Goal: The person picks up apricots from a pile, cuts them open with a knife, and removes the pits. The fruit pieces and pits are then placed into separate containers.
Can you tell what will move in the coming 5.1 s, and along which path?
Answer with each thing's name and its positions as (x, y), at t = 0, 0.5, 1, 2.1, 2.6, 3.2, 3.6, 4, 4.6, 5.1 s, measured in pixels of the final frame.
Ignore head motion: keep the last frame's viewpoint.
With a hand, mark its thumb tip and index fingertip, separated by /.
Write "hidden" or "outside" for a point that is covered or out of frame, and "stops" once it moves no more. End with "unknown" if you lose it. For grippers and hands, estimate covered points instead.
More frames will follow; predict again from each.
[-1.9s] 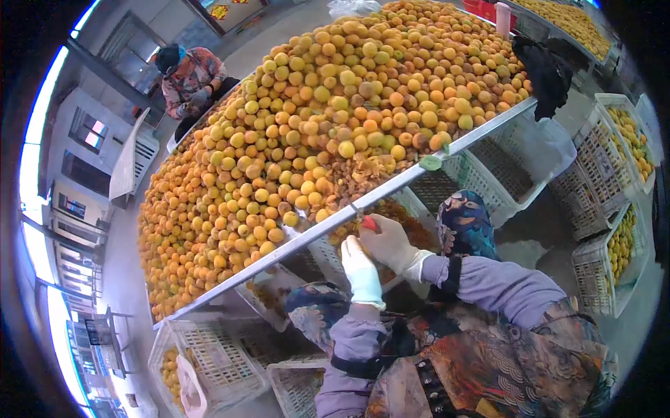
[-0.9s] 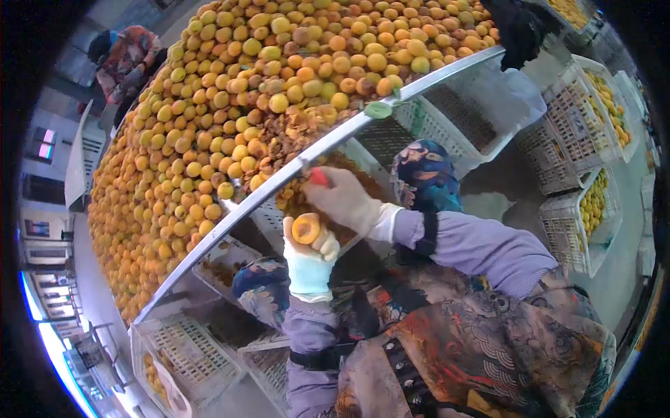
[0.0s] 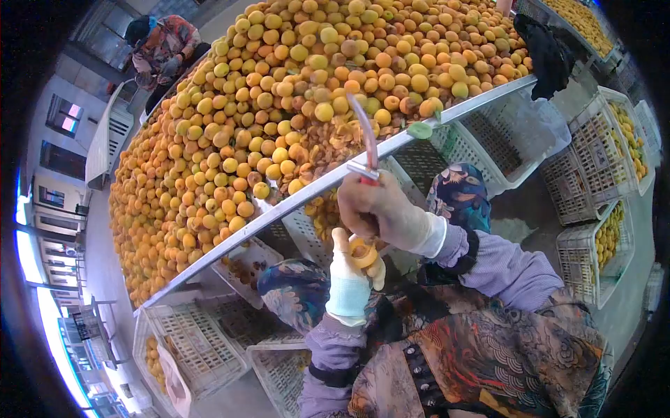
red-handled curved pitting knife: (370, 170) (385, 170) (408, 165) (407, 158) (410, 145) (403, 151) (404, 152) (379, 156) (353, 235) (392, 160)
orange apricot half with pit: (362, 253) (366, 251) (370, 240) (369, 230) (370, 226) (369, 230) (371, 227) (374, 237) (381, 238) (387, 239)
left hand: (331, 232)/(371, 242) (340, 225)/(369, 242) (376, 240)/(373, 223) (366, 227)/(366, 214) (368, 226)/(364, 212) (370, 226)/(366, 220) (348, 219)/(375, 229) (353, 221)/(375, 234) (374, 239)/(389, 257) (365, 222)/(390, 226)
right hand: (347, 188)/(355, 216) (363, 186)/(380, 220) (375, 169)/(377, 192) (381, 153)/(379, 186) (388, 147)/(386, 164) (382, 152)/(382, 177) (386, 150)/(394, 174) (360, 167)/(367, 191) (348, 259)/(363, 261) (373, 168)/(373, 184)

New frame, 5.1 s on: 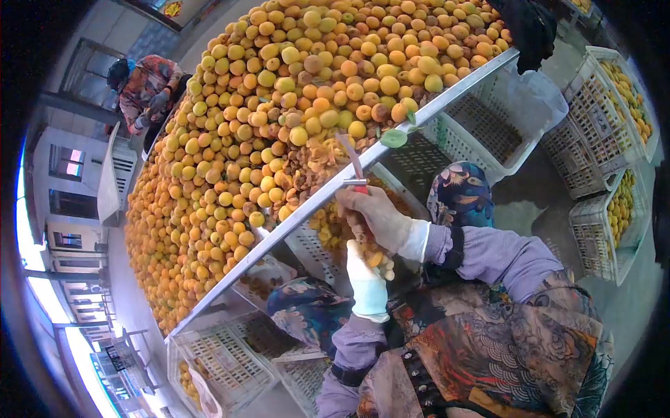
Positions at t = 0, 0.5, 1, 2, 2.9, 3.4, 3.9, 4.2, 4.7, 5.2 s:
red-handled curved pitting knife: (359, 183) (337, 222) (361, 178) (331, 148) (320, 240) (295, 161) (351, 169) (344, 169) (334, 196) (328, 212)
orange apricot half with pit: (372, 256) (376, 267) (372, 258) (325, 241) (321, 241) hidden hidden hidden hidden hidden
yellow apricot: hidden hidden hidden hidden hidden hidden hidden hidden (232, 193) (279, 215)
left hand: (347, 244)/(375, 242) (353, 245)/(380, 255) (342, 240)/(371, 256) (296, 234)/(334, 235) (294, 232)/(322, 226) (312, 241)/(301, 230) (211, 170)/(190, 168) (212, 163)/(198, 157) (242, 198)/(227, 185) (268, 230)/(269, 205)
right hand: (341, 195)/(344, 210) (318, 235)/(330, 247) (343, 187)/(365, 205) (313, 163)/(316, 184) (318, 245)/(317, 233) (287, 177)/(290, 163) (347, 179)/(339, 189) (339, 178)/(333, 186) (330, 209)/(336, 211) (330, 221)/(334, 233)

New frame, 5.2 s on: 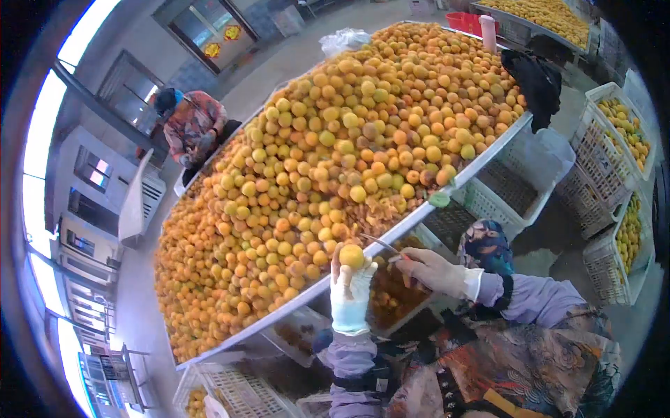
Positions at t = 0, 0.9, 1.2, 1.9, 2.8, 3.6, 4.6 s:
red-handled curved pitting knife: (397, 254) (411, 277) (411, 280) (405, 274) (406, 277) (407, 280) (414, 238)
yellow apricot: (352, 256) (388, 278) (393, 278) (386, 271) (391, 273) stops
left hand: (344, 267)/(341, 248) (382, 288)/(382, 266) (386, 286)/(390, 267) (382, 277)/(387, 260) (391, 277)/(394, 261) (376, 274)/(401, 264) (390, 279)/(382, 264)
right hand: (399, 260)/(399, 271) (414, 289)/(423, 289) (411, 291)/(416, 294) (405, 283)/(416, 289) (406, 286)/(413, 293) (401, 288)/(403, 297) (409, 245)/(407, 255)

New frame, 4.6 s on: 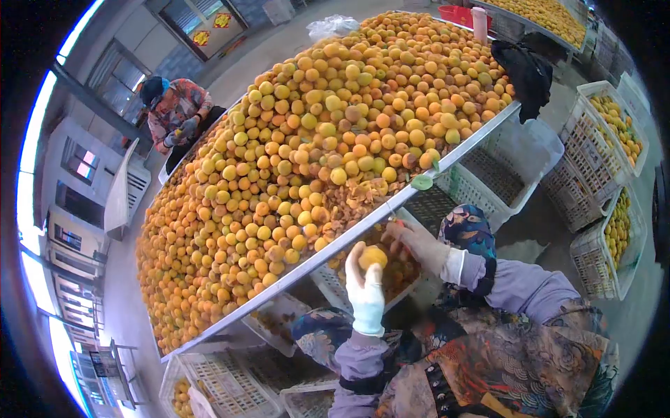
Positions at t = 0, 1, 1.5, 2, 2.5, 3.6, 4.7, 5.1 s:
red-handled curved pitting knife: (395, 219) (380, 222) (362, 236) (384, 228) (384, 222) (396, 211) (398, 217) (386, 226)
yellow apricot: (372, 259) (371, 251) (362, 261) (357, 274) (354, 281) (395, 284) stops
left hand: (369, 262)/(361, 247) (367, 248)/(361, 245) (344, 253)/(361, 242) (332, 270)/(360, 263) (327, 276)/(356, 267) (370, 268)/(398, 273) (377, 267)/(402, 271) (374, 269)/(396, 272)
right hand: (390, 226)/(388, 237) (370, 231)/(368, 233) (356, 246)/(361, 245) (381, 232)/(374, 247) (371, 223)/(368, 231) (384, 214)/(397, 238) (381, 221)/(390, 244) (372, 235)/(380, 251)

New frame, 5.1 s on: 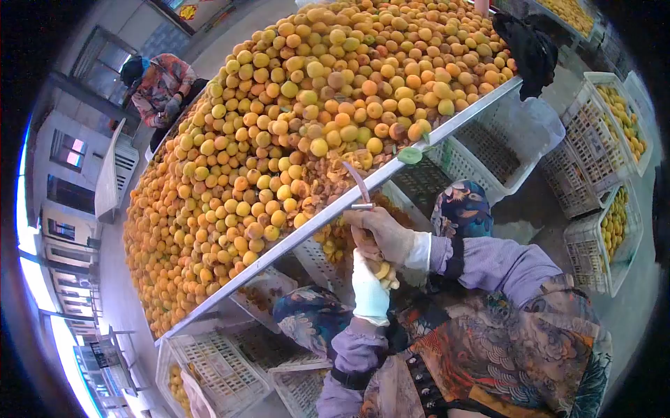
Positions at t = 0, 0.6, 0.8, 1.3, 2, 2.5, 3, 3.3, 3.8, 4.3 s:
red-handled curved pitting knife: (366, 206) (369, 231) (381, 198) (364, 232) (374, 187) (365, 191) (370, 197) (377, 175) (357, 228) (364, 229)
yellow apricot: (379, 268) (371, 268) (370, 262) (374, 271) (377, 261) (376, 262) (373, 263) (365, 258) (340, 247) (356, 251)
left hand: (354, 250)/(378, 254) (345, 251)/(361, 241) (356, 250)/(364, 243) (355, 254)/(367, 248) (358, 250)/(371, 251) (364, 252)/(369, 251) (372, 256)/(366, 251) (355, 251)/(360, 241) (338, 245)/(335, 234) (352, 247)/(349, 234)
right hand: (350, 215)/(360, 234) (338, 241)/(346, 249) (355, 205)/(360, 226) (332, 248)/(340, 254) (358, 187)/(369, 207) (346, 198)/(357, 220) (352, 197)/(363, 214) (360, 178)/(364, 197) (342, 242)/(350, 243) (349, 239)/(349, 246)

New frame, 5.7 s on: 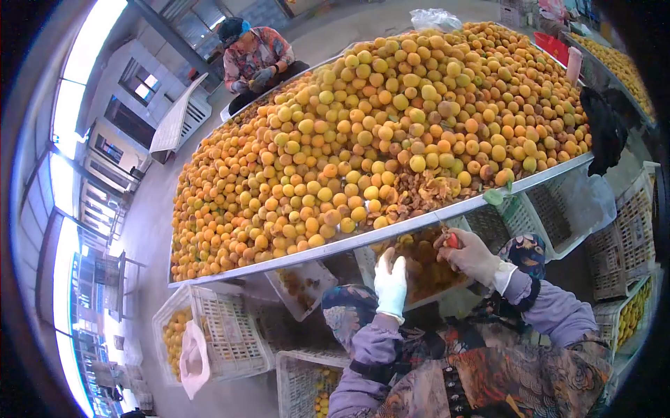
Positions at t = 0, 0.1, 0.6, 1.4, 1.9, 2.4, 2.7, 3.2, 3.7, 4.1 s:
red-handled curved pitting knife: (449, 236) (449, 232) (416, 246) (453, 210) (444, 193) (437, 212) (429, 218) (445, 252) (443, 271) (444, 275)
yellow-orange apricot: (327, 231) (327, 231) (327, 231) (327, 231) (329, 220) (330, 208) (356, 215) (409, 244) (419, 257) (425, 264)
left hand: (400, 258)/(394, 249) (391, 253)/(396, 247) (402, 264)/(401, 250) (336, 270)/(344, 262) (360, 219)/(347, 200) (336, 219)/(323, 201) (360, 224)/(351, 207) (390, 250)/(399, 232) (399, 260)/(412, 244) (409, 266)/(421, 249)
right hand: (441, 250)/(440, 248) (441, 245)/(440, 242) (405, 256)/(403, 248) (444, 221)/(442, 220) (434, 202)/(433, 204) (430, 220)/(431, 224) (424, 228)/(426, 227) (446, 261)/(438, 271) (442, 281)/(439, 291) (441, 286)/(440, 294)

